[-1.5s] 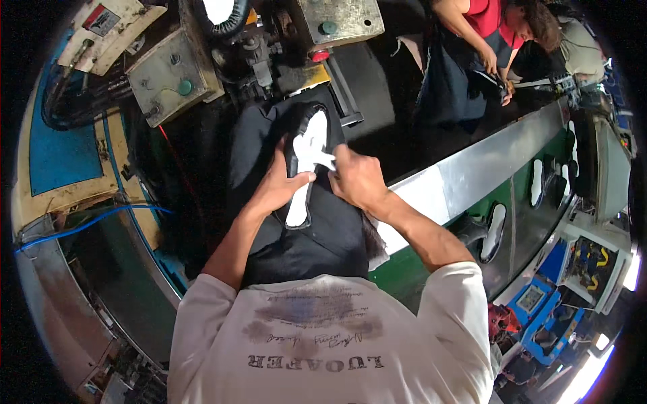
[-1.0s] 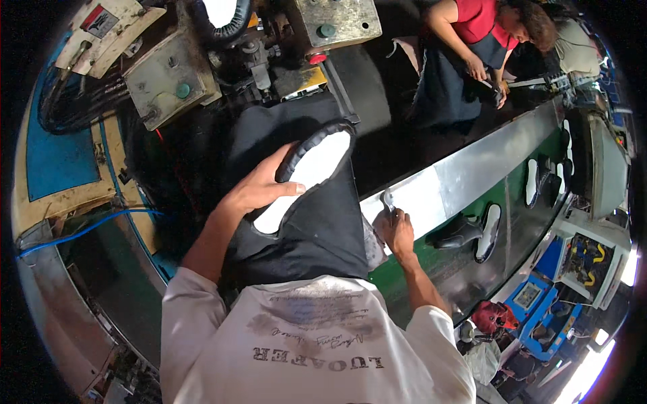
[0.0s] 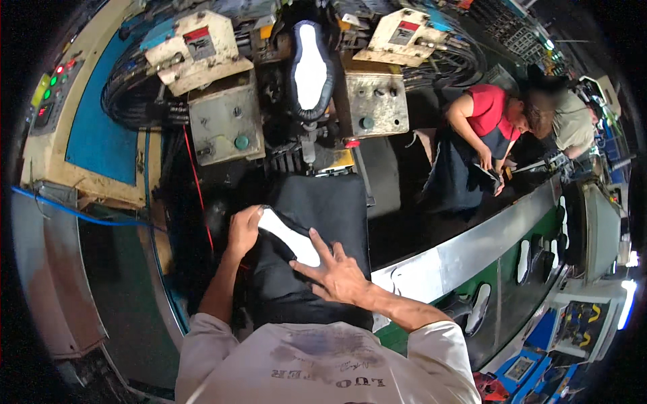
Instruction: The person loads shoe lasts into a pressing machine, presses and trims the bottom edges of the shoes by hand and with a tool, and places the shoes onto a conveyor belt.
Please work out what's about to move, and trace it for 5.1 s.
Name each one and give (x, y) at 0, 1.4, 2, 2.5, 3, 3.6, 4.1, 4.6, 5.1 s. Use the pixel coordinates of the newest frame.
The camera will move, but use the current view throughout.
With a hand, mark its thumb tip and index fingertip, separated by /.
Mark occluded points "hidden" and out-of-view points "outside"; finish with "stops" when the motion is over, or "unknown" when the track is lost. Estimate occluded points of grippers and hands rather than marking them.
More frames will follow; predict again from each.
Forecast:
black shoe with white insole: (291, 238) (309, 60) (300, 16) (295, 4) (297, 23) stops
black shoe with white insole: (309, 69) (251, 220) (272, 207) (254, 205) (110, 251) hidden hidden hidden hidden
black shoe with white insole: (455, 306) (455, 306) (455, 306) (455, 306) (455, 306) (455, 306) (472, 320) (420, 282) (351, 273)
left hand: (260, 211)/(263, 208) (233, 231)/(242, 212) (252, 219)/(261, 204) (240, 237)/(243, 207) (130, 261)/(117, 254) (251, 223)/(253, 213) (317, 224)/(319, 216) (394, 211)/(403, 220) (324, 219)/(333, 204)
right hand: (317, 285)/(294, 265) (292, 119)/(296, 77) (285, 40)/(287, 18) (278, 48)/(283, 15) (365, 229)/(363, 219) (439, 337)/(448, 338) (422, 319)/(424, 323) (385, 291)/(393, 278) (333, 285)/(345, 254)

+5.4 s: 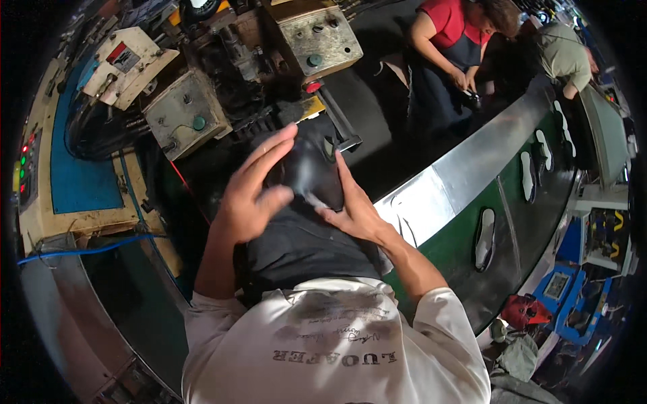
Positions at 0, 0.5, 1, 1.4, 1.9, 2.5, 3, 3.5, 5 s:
black shoe with white insole: (200, 5) (200, 5) (200, 5) (200, 5) (200, 5) (206, 40) (186, 194) (210, 192) (110, 274)
black shoe with white insole: (314, 170) (302, 195) (306, 176) (308, 167) (297, 158) (260, 15) (229, 22) (213, 9) outside
left hand: (291, 188)/(286, 140) (308, 223)/(307, 173) (293, 144)/(290, 132) (288, 139)/(289, 133) (277, 135)/(276, 139) (193, 47)/(198, 36) (174, 215)/(192, 195) (195, 215)/(211, 197) (135, 285)/(128, 278)
right hand: (321, 215)/(338, 153) (314, 215)/(325, 166) (316, 228)/(310, 181) (328, 226)/(310, 197) (323, 219)/(305, 195) (269, 76)/(254, 39) (221, 71)/(214, 38) (206, 50)/(200, 18) (332, 145)/(328, 137)

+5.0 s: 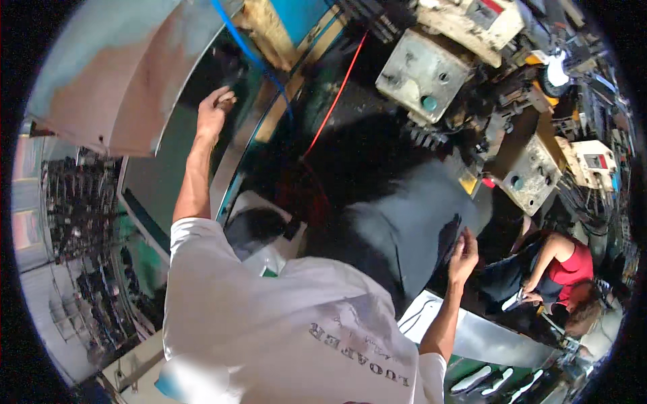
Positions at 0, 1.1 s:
left hand: (231, 103)/(232, 91) (436, 247)/(442, 243)
right hand: (464, 241)/(467, 233) (390, 369)/(399, 382)

